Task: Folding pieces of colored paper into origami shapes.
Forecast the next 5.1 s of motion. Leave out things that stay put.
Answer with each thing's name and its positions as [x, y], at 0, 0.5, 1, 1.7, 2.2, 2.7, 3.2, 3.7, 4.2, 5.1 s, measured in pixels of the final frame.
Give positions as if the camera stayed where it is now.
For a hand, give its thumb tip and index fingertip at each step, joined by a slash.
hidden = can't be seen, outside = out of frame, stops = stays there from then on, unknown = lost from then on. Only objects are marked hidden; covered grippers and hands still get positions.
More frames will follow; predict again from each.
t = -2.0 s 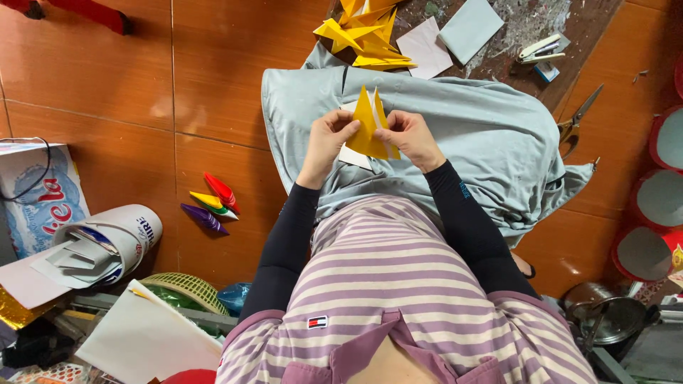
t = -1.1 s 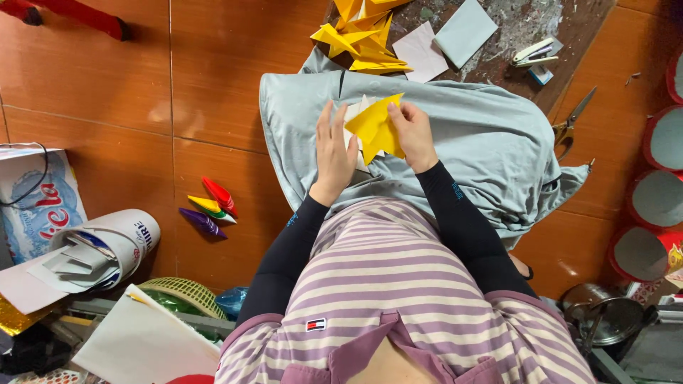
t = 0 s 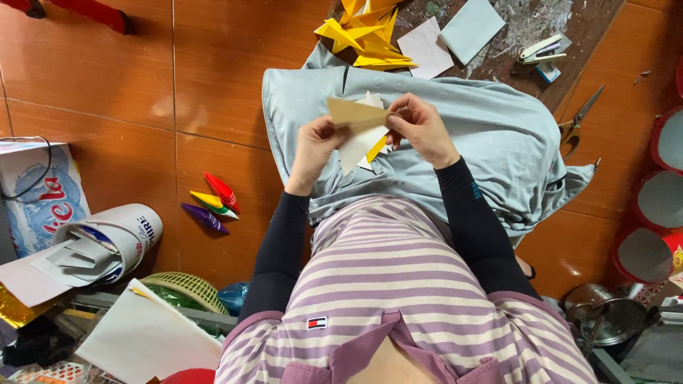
yellow origami paper: [360, 128] [360, 147] [365, 139] [365, 147] [365, 152] [364, 148] [359, 126] [360, 148] [360, 148] [369, 140]
left hand: [347, 132]/[350, 122] [334, 134]/[344, 137] [359, 128]/[361, 130] [365, 125]/[365, 124] [368, 129]/[370, 129] [360, 133]/[362, 133] [351, 129]/[355, 122] [354, 158]/[368, 140] [368, 146]/[370, 159] [368, 135]/[367, 150]
right hand: [390, 117]/[388, 113] [399, 131]/[388, 131] [386, 125]/[375, 109] [375, 125]/[375, 128] [376, 120]/[377, 122] [375, 120]/[375, 124] [386, 114]/[388, 111] [382, 142]/[374, 146] [382, 138]/[372, 138] [377, 116]/[374, 120]

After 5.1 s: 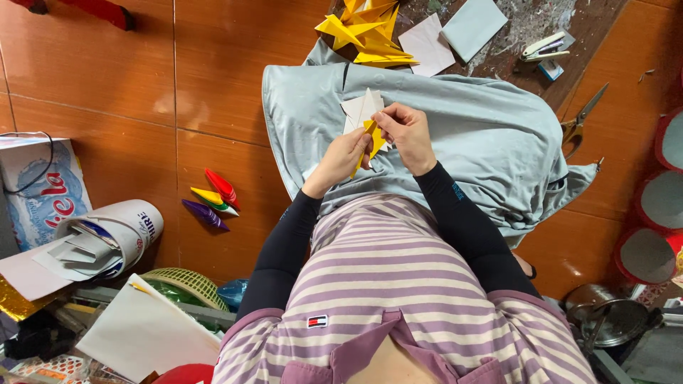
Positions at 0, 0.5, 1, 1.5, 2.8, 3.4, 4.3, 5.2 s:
yellow origami paper: [370, 140] [367, 136] hidden hidden [382, 12] stops
yellow origami paper with white back: [364, 108] [364, 108] [365, 125] [361, 122] [364, 118] [365, 136] [364, 142] [363, 143]
left hand: [368, 135]/[368, 149] [365, 135]/[373, 146] [341, 136]/[351, 134] [360, 143]/[359, 126] [339, 122]/[343, 117] [356, 136]/[358, 114] stops
right hand: [378, 115]/[375, 119] [370, 120]/[371, 126] [381, 120]/[382, 108] [373, 139]/[372, 135] [388, 129]/[388, 120] [376, 112]/[375, 115] [376, 107]/[373, 111] [378, 106]/[375, 108]

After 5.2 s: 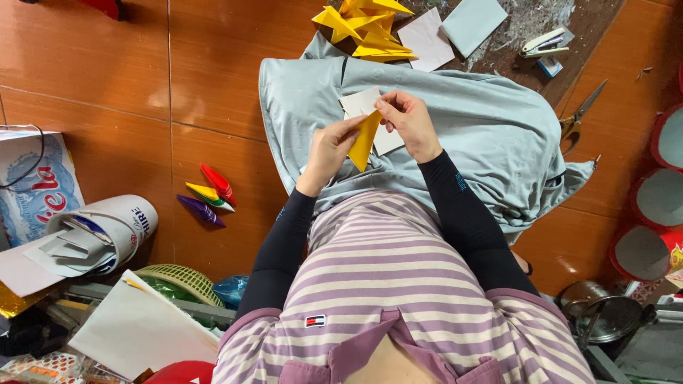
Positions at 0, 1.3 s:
right hand: [379, 103]/[376, 105] [389, 119]/[380, 108]

